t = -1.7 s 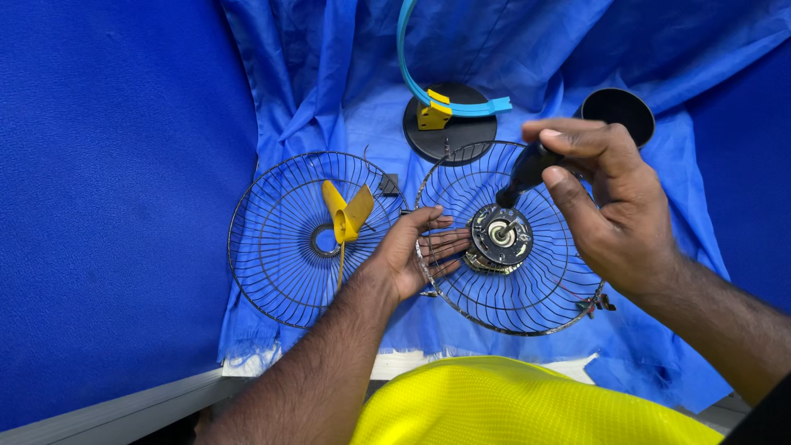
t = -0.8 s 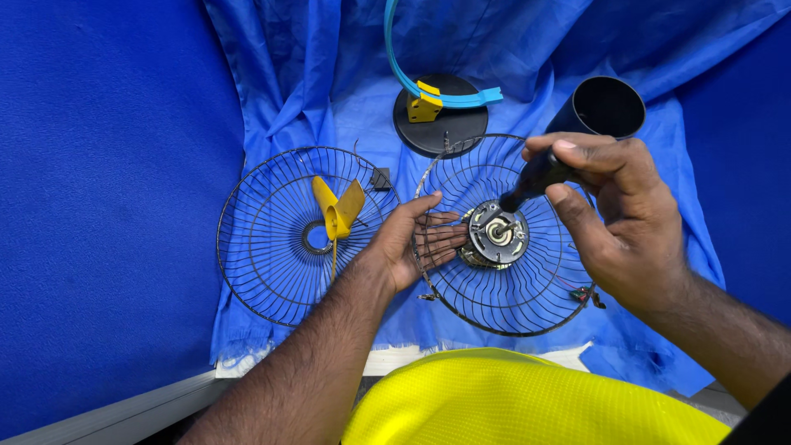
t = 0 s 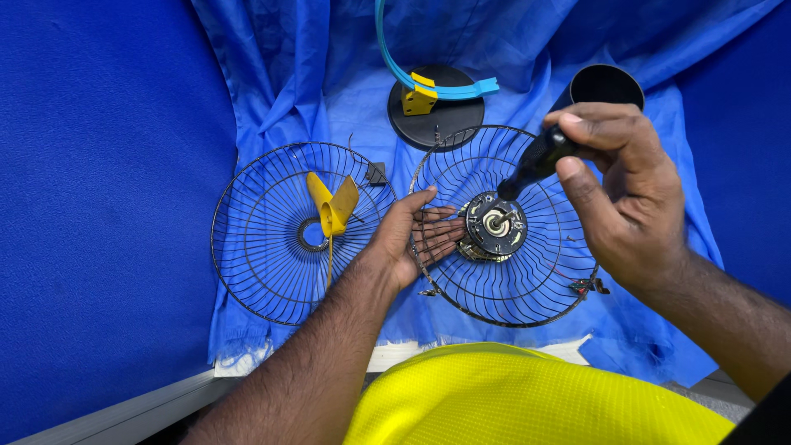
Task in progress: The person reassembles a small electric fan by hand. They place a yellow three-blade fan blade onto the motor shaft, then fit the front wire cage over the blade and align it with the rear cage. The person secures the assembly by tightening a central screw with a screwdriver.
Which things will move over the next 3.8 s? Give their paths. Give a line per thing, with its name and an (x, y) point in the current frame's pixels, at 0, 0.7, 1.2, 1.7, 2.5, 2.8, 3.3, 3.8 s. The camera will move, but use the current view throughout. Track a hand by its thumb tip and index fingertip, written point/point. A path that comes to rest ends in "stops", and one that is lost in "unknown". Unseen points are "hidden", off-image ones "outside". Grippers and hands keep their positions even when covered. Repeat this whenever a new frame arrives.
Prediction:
right hand: (563, 174)/(576, 138) (545, 161)/(588, 127) (553, 179)/(579, 143) (547, 181)/(575, 145) (532, 176)/(574, 140) (532, 170)/(570, 140) (541, 167)/(579, 139) (522, 176)/(560, 143)

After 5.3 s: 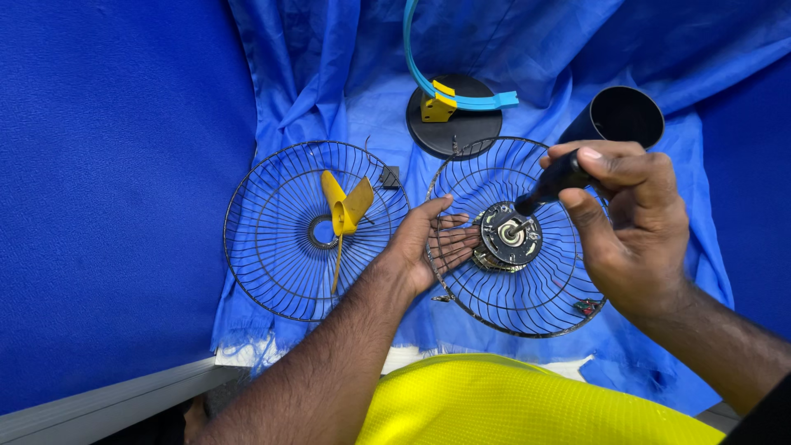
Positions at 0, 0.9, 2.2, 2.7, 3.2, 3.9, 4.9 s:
right hand: (562, 199)/(590, 169) (569, 195)/(591, 159) (549, 173)/(586, 144) (539, 179)/(579, 147) (546, 183)/(581, 151) (552, 179)/(600, 146) (541, 193)/(563, 155)

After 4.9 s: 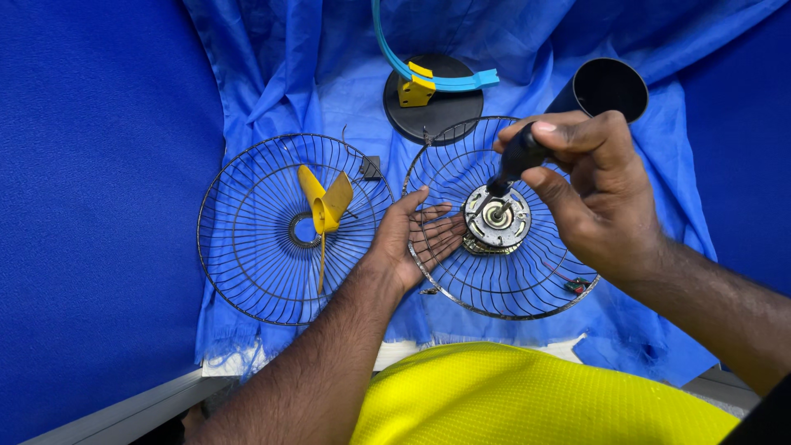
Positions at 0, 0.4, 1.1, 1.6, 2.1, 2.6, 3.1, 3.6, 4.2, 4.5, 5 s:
black-handled screwdriver: (508, 173) (516, 169) (511, 169) (501, 171) (522, 165) (509, 167) (514, 175) (525, 169) (511, 169) (515, 166) (524, 166)
right hand: (523, 179)/(543, 139) (518, 167)/(555, 132) (533, 173)/(555, 135) (492, 184)/(526, 148) (527, 158)/(571, 123) (535, 170)/(552, 134) (539, 190)/(555, 151) (525, 166)/(571, 129) (508, 168)/(546, 131) (547, 169)/(567, 130) (526, 161)/(570, 119)

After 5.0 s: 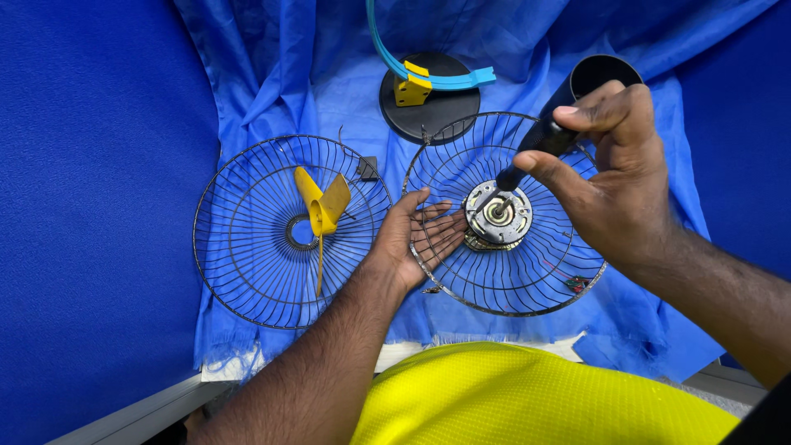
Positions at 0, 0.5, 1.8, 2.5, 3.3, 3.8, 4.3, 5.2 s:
right hand: (524, 160)/(568, 117) (529, 159)/(567, 124) (519, 160)/(555, 128) (516, 162)/(553, 126) (543, 175)/(566, 134) (536, 164)/(580, 121) (524, 171)/(550, 130) (530, 154)/(574, 109)

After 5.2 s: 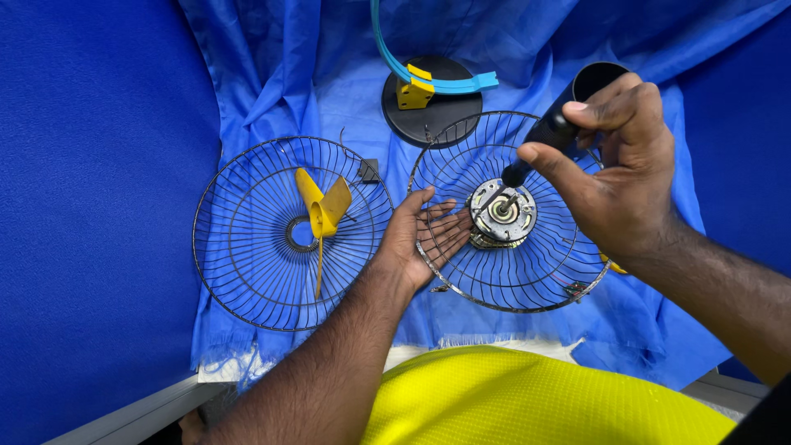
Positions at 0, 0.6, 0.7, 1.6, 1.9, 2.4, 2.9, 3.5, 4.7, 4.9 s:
black-handled screwdriver: (526, 161) (511, 167) (517, 165) (526, 162) (513, 178) (528, 165) (639, 107) (695, 181) (665, 173) (654, 170)
left hand: (430, 188)/(453, 205) (430, 188)/(454, 204) (430, 190)/(454, 206) (430, 187)/(455, 200) (431, 189)/(455, 204) (429, 187)/(453, 202) (435, 187)/(457, 203) (442, 182)/(461, 201) (429, 174)/(455, 199) (415, 168)/(446, 196)
right hand: (533, 157)/(577, 113) (520, 167)/(551, 128) (517, 163)/(559, 126) (544, 172)/(586, 123) (534, 181)/(549, 148) (533, 169)/(585, 137) (733, 108)/(704, 129) (667, 213)/(658, 196) (618, 198)/(637, 194) (606, 194)/(628, 190)

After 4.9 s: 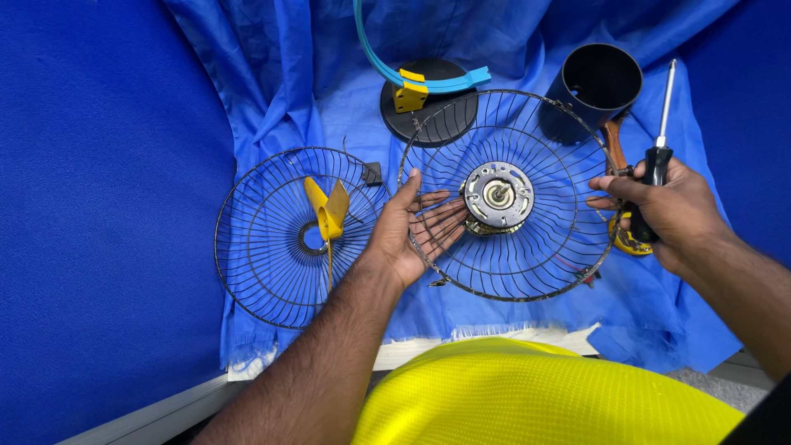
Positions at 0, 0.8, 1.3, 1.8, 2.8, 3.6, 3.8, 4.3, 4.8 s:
black-handled screwdriver: (659, 152) (625, 167) (643, 184) (632, 237) (595, 257) hidden hidden hidden hidden
rear wire fan cage with motor: (499, 195) (484, 214) (479, 215) (492, 213) stops
small metal screw: hidden hidden hidden (486, 206) (640, 221) hidden hidden hidden hidden
left hand: (414, 169)/(448, 194) (404, 196)/(435, 215) (390, 230)/(364, 219) (479, 210)/(469, 210) (479, 262)/(468, 205) (487, 275)/(482, 207) (487, 275)/(483, 209) (504, 230)/(499, 207) (502, 225)/(493, 215)
right hand: (611, 180)/(634, 174) (584, 192)/(605, 189) (598, 204)/(620, 207) (618, 254)/(618, 254) (643, 216)/(650, 216) (492, 260)/(504, 183) (490, 263)/(504, 185) (497, 265)/(500, 184) (495, 267)/(505, 187)

